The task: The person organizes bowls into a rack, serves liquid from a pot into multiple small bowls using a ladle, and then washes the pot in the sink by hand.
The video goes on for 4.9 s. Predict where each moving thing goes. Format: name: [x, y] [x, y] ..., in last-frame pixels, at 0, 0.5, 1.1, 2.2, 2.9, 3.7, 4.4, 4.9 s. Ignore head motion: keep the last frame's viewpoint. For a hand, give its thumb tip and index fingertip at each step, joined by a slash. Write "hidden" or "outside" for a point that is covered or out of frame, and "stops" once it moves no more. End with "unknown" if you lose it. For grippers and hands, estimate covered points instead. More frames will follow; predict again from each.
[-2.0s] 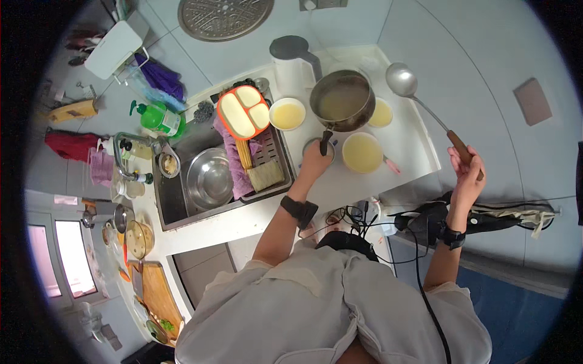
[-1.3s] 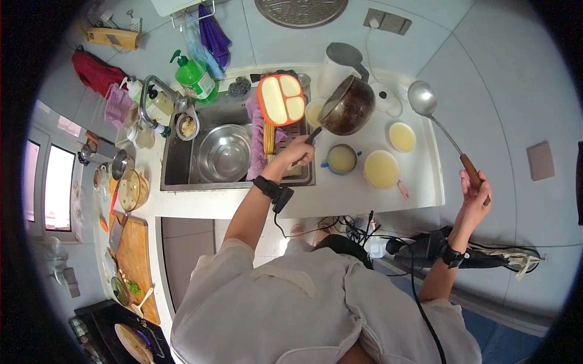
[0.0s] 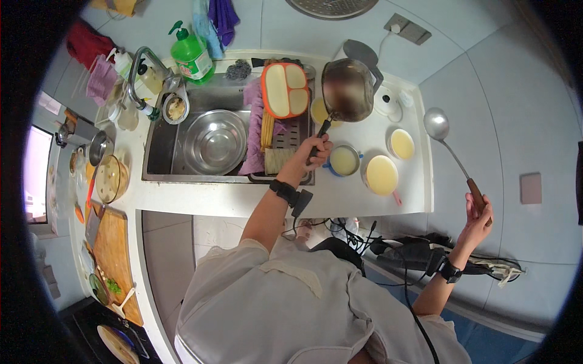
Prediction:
metal saucepan with black handle: [347, 91] [353, 90] [347, 88] [282, 95] [279, 98] [277, 100] [273, 103] [271, 108]
steel ladle with wooden handle: [457, 162] [448, 169] [423, 162] [433, 160] [431, 164] [390, 172] [394, 170] [372, 121]
left hand: [323, 149]/[321, 141] [324, 149]/[323, 142] [305, 165]/[303, 150] [257, 180]/[248, 179] [254, 184]/[245, 183] [254, 188]/[245, 185] [252, 190]/[244, 185] [252, 196]/[245, 189]
right hand: [491, 204]/[483, 195] [480, 201]/[472, 195] [430, 176]/[428, 174] [457, 177]/[451, 174] [457, 181]/[450, 177] [417, 189]/[410, 186] [424, 188]/[417, 184] [395, 145]/[392, 138]

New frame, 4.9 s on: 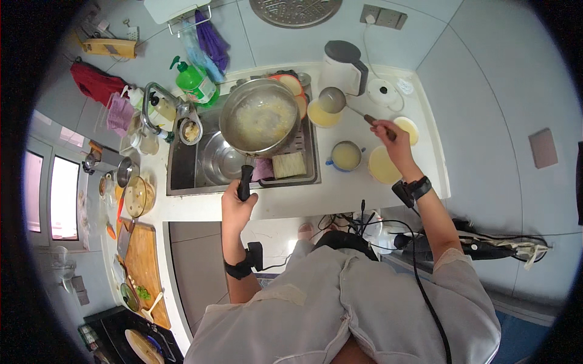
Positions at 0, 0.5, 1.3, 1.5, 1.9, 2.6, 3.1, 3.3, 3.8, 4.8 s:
metal saucepan with black handle: [260, 117] [264, 117] [281, 97] [258, 112] [212, 149] [180, 175] [176, 175] [172, 172] [162, 175] [168, 175]
steel ladle with wooden handle: [356, 111] [371, 109] [329, 118] [308, 128] [253, 151] [184, 199] [175, 198] [168, 181] [174, 176] [185, 168]
left hand: [254, 196]/[248, 190] [257, 195]/[250, 190] [275, 175]/[265, 179] [262, 192]/[253, 200] [234, 224]/[229, 232] [181, 234]/[176, 233] [181, 234]/[177, 232] [179, 231]/[175, 230] [175, 230]/[172, 232] [182, 220]/[177, 218]
right hand: [383, 130]/[380, 123] [400, 127]/[397, 122] [378, 190]/[374, 176] [365, 192]/[360, 184] [318, 206]/[306, 199] [228, 209]/[218, 194] [216, 201]/[206, 188] [202, 193]/[193, 180] [207, 188]/[207, 178] [225, 168]/[227, 160]

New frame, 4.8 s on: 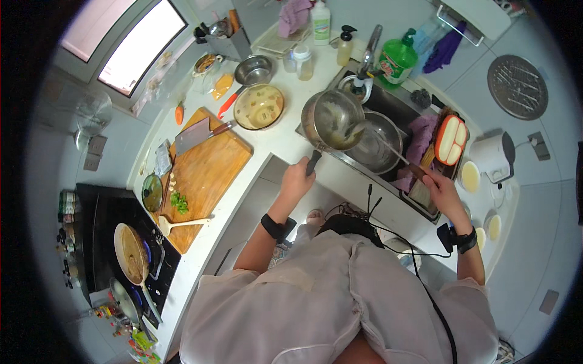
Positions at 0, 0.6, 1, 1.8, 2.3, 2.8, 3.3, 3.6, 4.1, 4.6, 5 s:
metal saucepan with black handle: [332, 121] [369, 132] [353, 126] [343, 121] [350, 121] [358, 125] [352, 120] [353, 129] [390, 116] [387, 111] [356, 127]
steel ladle with wooden handle: [389, 146] [416, 161] [387, 164] [378, 149] [376, 156] stops
pale yellow-green dishcloth: [420, 193] [420, 193] [420, 193] [420, 193] [420, 193] [420, 193] [413, 195] [415, 195] [430, 193] [437, 189] [422, 145]
left hand: [314, 173]/[308, 166] [350, 153]/[356, 142] [339, 145]/[334, 143] [327, 148]/[322, 150] [328, 152]/[321, 152] [335, 151]/[325, 155] [334, 148]/[326, 154] [336, 154]/[329, 153] [349, 134]/[351, 129] [348, 136]/[348, 128] [332, 160]/[326, 161]
right hand: [425, 179]/[423, 170] [429, 190]/[431, 181] [398, 177]/[399, 174] [396, 162]/[394, 152] [380, 95]/[376, 80] [425, 184]/[429, 179] [407, 203]/[423, 196] [419, 201]/[429, 191] [426, 200]/[432, 195] [433, 197]/[441, 190] [426, 153]/[430, 146]

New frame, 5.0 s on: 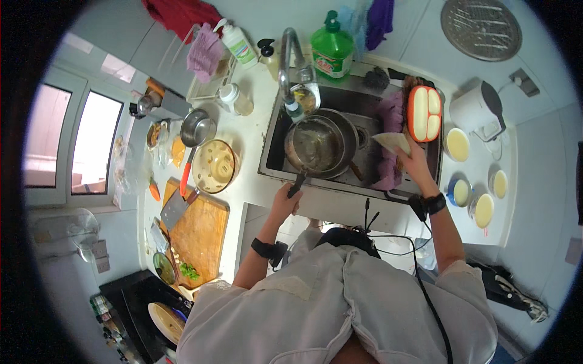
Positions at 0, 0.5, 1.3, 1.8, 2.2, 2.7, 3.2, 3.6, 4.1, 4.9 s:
metal saucepan with black handle: [315, 146] [304, 138] [307, 138] [307, 137] [302, 138] [300, 140] [302, 150] [303, 167] stops
pale yellow-green dishcloth: [392, 142] [327, 124] [355, 131] [345, 91] [321, 76] [323, 65] [332, 89] [311, 165] [293, 176] [298, 157]
left hand: [302, 191]/[297, 194] [294, 184]/[289, 189] [297, 184]/[295, 182] [293, 188]/[289, 187] [288, 191]/[283, 191] [287, 195]/[283, 194] [295, 207]/[290, 207] [299, 215]/[301, 224] [292, 215]/[298, 224] [294, 212]/[298, 221]
right hand: [400, 147]/[402, 136] [341, 129]/[336, 116] [365, 135]/[370, 123] [362, 98]/[347, 79] [330, 88]/[317, 78] [324, 81]/[313, 75] [341, 86]/[335, 70] [317, 165]/[317, 158] [291, 178]/[294, 181] [307, 158]/[309, 155]

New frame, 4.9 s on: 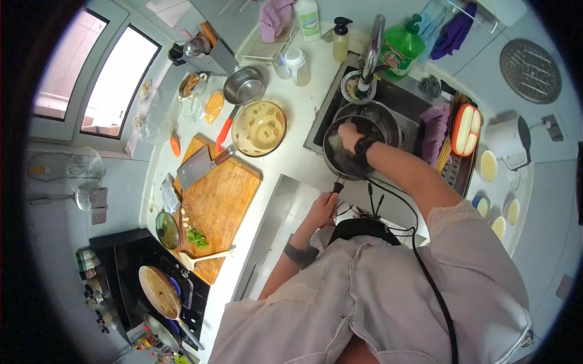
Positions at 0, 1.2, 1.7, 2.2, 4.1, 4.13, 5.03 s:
pale yellow-green dishcloth: [338, 142] [342, 167] [360, 145] [335, 148] [337, 139] [337, 139] [359, 155]
right hand: [345, 145]/[348, 143] [348, 169]/[341, 167] [365, 149]/[361, 145] [350, 155]/[341, 150] [350, 149]/[334, 145] [350, 149]/[334, 145] [366, 165]/[364, 165]

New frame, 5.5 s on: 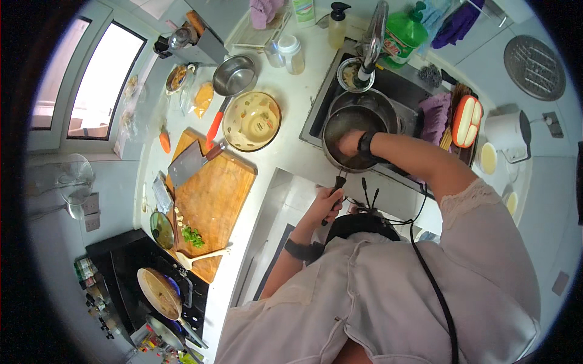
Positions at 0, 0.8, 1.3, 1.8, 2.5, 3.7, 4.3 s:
metal saucepan with black handle: [355, 138] [358, 144] [355, 143] [346, 138] [350, 133] [417, 97] [355, 124]
pale yellow-green dishcloth: [338, 147] [346, 161] [356, 128] [334, 146] [377, 119] [406, 148] [397, 80]
left hand: [342, 190]/[340, 201] [342, 193]/[340, 205] [342, 193]/[339, 203] [340, 188]/[337, 200] [338, 180]/[336, 192] [370, 130]/[365, 121] [338, 173]/[330, 184]
right hand: [349, 153]/[350, 153] [353, 166]/[350, 165] [355, 141]/[359, 139] [341, 149]/[338, 150] [378, 145]/[376, 138] [413, 148]/[417, 138] [404, 79]/[404, 68]

